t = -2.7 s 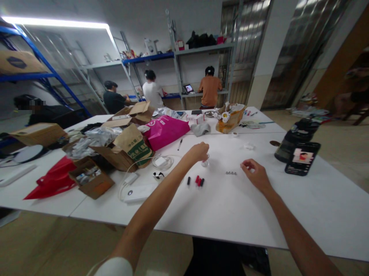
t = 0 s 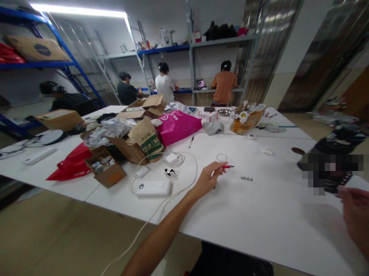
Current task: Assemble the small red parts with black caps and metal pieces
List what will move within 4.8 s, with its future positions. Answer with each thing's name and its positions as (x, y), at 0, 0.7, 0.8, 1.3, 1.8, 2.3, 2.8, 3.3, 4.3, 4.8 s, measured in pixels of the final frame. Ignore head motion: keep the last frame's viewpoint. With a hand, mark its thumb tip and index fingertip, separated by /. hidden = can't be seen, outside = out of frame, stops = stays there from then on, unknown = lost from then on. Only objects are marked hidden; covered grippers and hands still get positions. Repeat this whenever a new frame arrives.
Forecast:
small red tube part: (228, 166) (240, 186) (242, 186) (243, 186) (237, 182) (236, 180) (236, 181) (234, 179) (234, 182) (237, 181)
left hand: (223, 169)/(229, 163) (238, 188)/(237, 185) (239, 188)/(235, 185) (239, 188)/(233, 191) (241, 190)/(235, 184) (237, 183)/(233, 183) (238, 185)/(233, 183) (236, 182)/(234, 180) (238, 186)/(235, 183) (239, 186)/(238, 186)
right hand: (339, 187)/(345, 190) (240, 179)/(247, 192) (242, 179)/(249, 194) (244, 177)/(251, 193) (242, 179)/(242, 184) (240, 181)/(239, 181) (240, 182)/(238, 181) (241, 181)/(241, 179) stops

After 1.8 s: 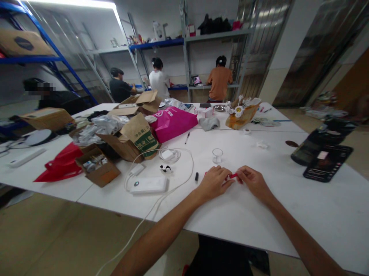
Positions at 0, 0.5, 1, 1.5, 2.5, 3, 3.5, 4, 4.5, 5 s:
left hand: (236, 183)/(231, 178) (233, 177)/(229, 177) (233, 178)/(229, 177) (231, 175)/(230, 174) (234, 180)/(231, 177) (234, 179)/(234, 179) (236, 179)/(236, 183) (239, 180)/(239, 184) (242, 184)/(238, 181) (238, 176)/(242, 186)
right hand: (237, 172)/(238, 177) (235, 175)/(235, 174) (235, 176)/(234, 174) (236, 175)/(236, 172) (236, 177)/(235, 173) (237, 177)/(236, 172) (238, 178)/(237, 174) (239, 180)/(239, 177) (240, 176)/(239, 174) (241, 175)/(241, 172)

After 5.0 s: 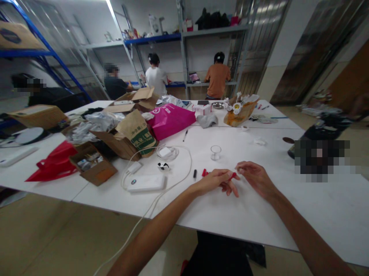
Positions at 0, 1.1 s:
small red tube part: (234, 176) (218, 172)
left hand: (236, 173)/(240, 183) (222, 175)/(222, 172)
right hand: (239, 171)/(238, 168) (245, 166)/(245, 164)

